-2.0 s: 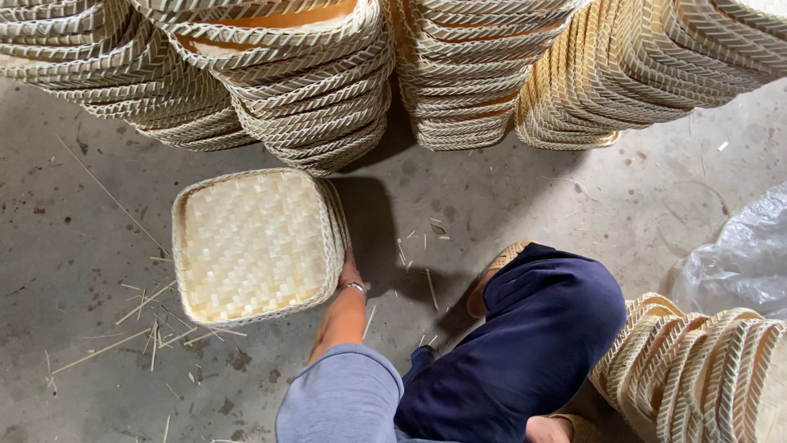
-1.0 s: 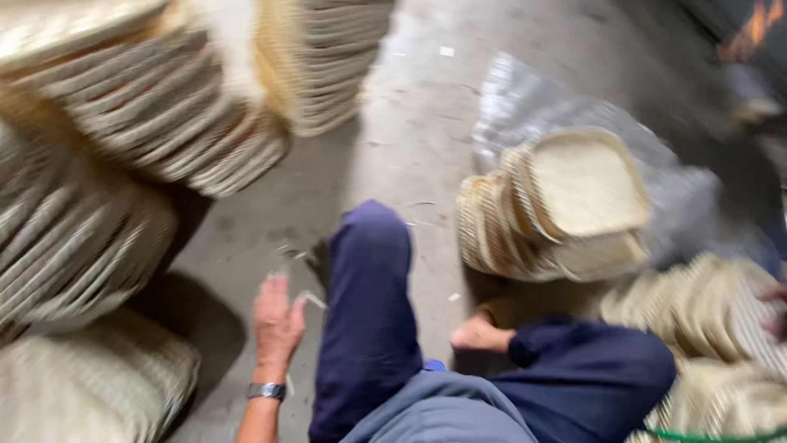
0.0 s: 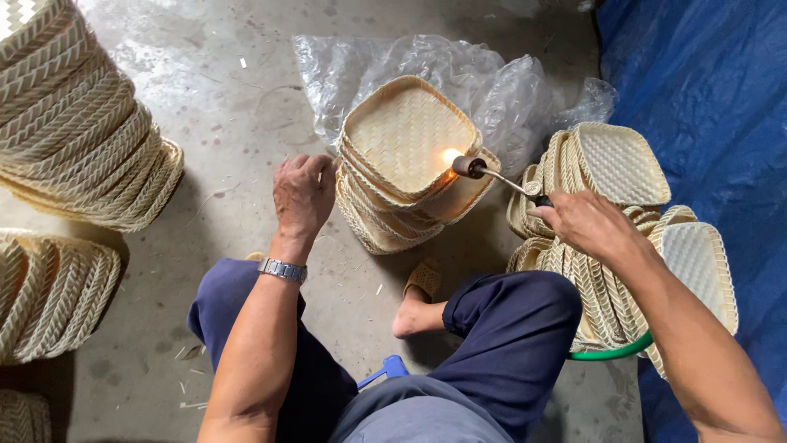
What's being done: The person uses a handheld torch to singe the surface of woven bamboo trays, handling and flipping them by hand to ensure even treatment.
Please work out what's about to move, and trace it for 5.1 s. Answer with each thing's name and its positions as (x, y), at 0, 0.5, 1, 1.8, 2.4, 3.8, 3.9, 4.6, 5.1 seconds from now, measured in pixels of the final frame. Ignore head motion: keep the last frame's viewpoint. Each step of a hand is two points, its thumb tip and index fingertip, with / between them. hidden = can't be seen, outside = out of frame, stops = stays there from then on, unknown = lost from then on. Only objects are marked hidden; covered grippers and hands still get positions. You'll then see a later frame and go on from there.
handheld gas torch with green hose: (507, 181) (510, 155) (485, 112) (420, 88) (402, 132) (436, 126) (442, 108) (598, 138) (585, 131)
square woven bamboo tray: (411, 135) (411, 135) (411, 135) (411, 135) (411, 135) (411, 135) (411, 135) (411, 141) (226, 63)
left hand: (333, 164)/(331, 165) (321, 145)/(312, 149) (308, 145)/(298, 135) (298, 150)/(286, 142) (294, 150)/(283, 139) (331, 188)/(322, 177) (338, 194)/(332, 181) (427, 194)/(426, 195) (156, 113)/(163, 96)
right hand: (533, 211)/(558, 215) (534, 178)/(560, 183) (502, 132)/(528, 140) (432, 110)/(463, 114) (428, 146)/(446, 145) (453, 151)/(478, 156) (460, 142)/(484, 149) (606, 191)/(609, 199) (592, 187)/(594, 207)

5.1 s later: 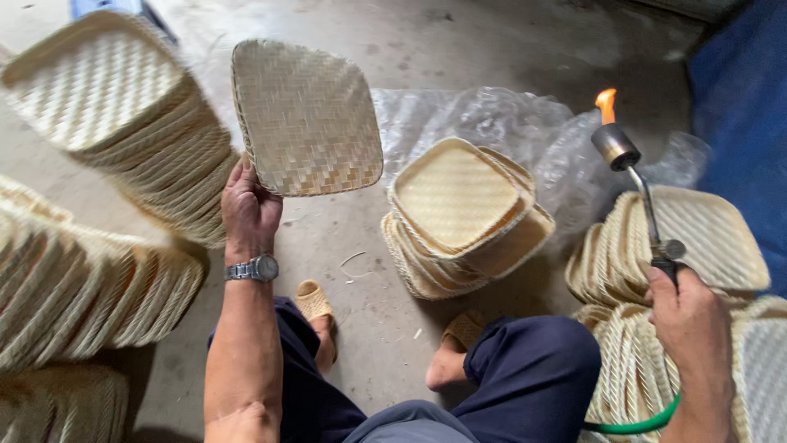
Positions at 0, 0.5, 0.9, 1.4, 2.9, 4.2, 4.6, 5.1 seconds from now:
handheld gas torch with green hose: (647, 207) (411, 230) (380, 195) (430, 197) (437, 230) (464, 134) (432, 141) (409, 162)
square woven bamboo tray: (307, 119) (292, 161) (262, 198) (240, 231) (213, 171) (342, 220) (370, 254) (367, 289)
left hand: (248, 159)/(255, 146) (241, 205)/(250, 192) (226, 218)/(234, 215) (170, 229)/(172, 210) (131, 228)/(135, 229) (272, 278)/(286, 260) (304, 286)/(318, 268) (316, 263)/(324, 267)
right hand: (648, 268)/(651, 289) (479, 268)/(475, 263) (435, 252)/(436, 244) (496, 245)/(493, 242) (506, 265)/(498, 261) (459, 206)/(467, 219) (449, 220)/(460, 225) (437, 241)/(452, 235)

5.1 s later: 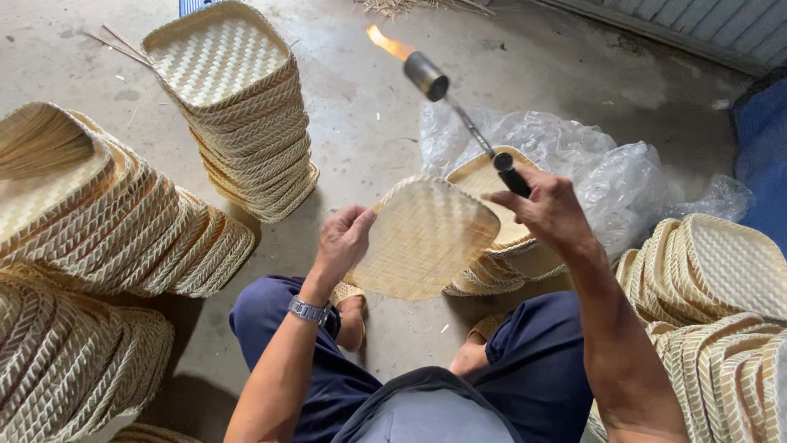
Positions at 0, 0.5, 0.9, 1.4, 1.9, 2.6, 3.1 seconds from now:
handheld gas torch with green hose: (472, 129) (428, 236) (444, 225) (468, 207) (487, 205) (449, 202) (481, 223)
square woven bamboo tray: (421, 239) (358, 186) (295, 157) (295, 152) (302, 154) (356, 187) (351, 152)
left hand: (375, 217)/(380, 224) (309, 202)/(319, 199) (246, 204)/(255, 190) (225, 197)/(236, 181) (212, 172)/(229, 165) (285, 173)/(298, 185) (283, 152)/(296, 171)
right hand: (489, 196)/(500, 195) (483, 265)/(479, 259) (492, 272)/(488, 264) (516, 254)/(512, 257) (539, 249)/(533, 265) (511, 233)/(509, 249) (525, 259)/(516, 251)

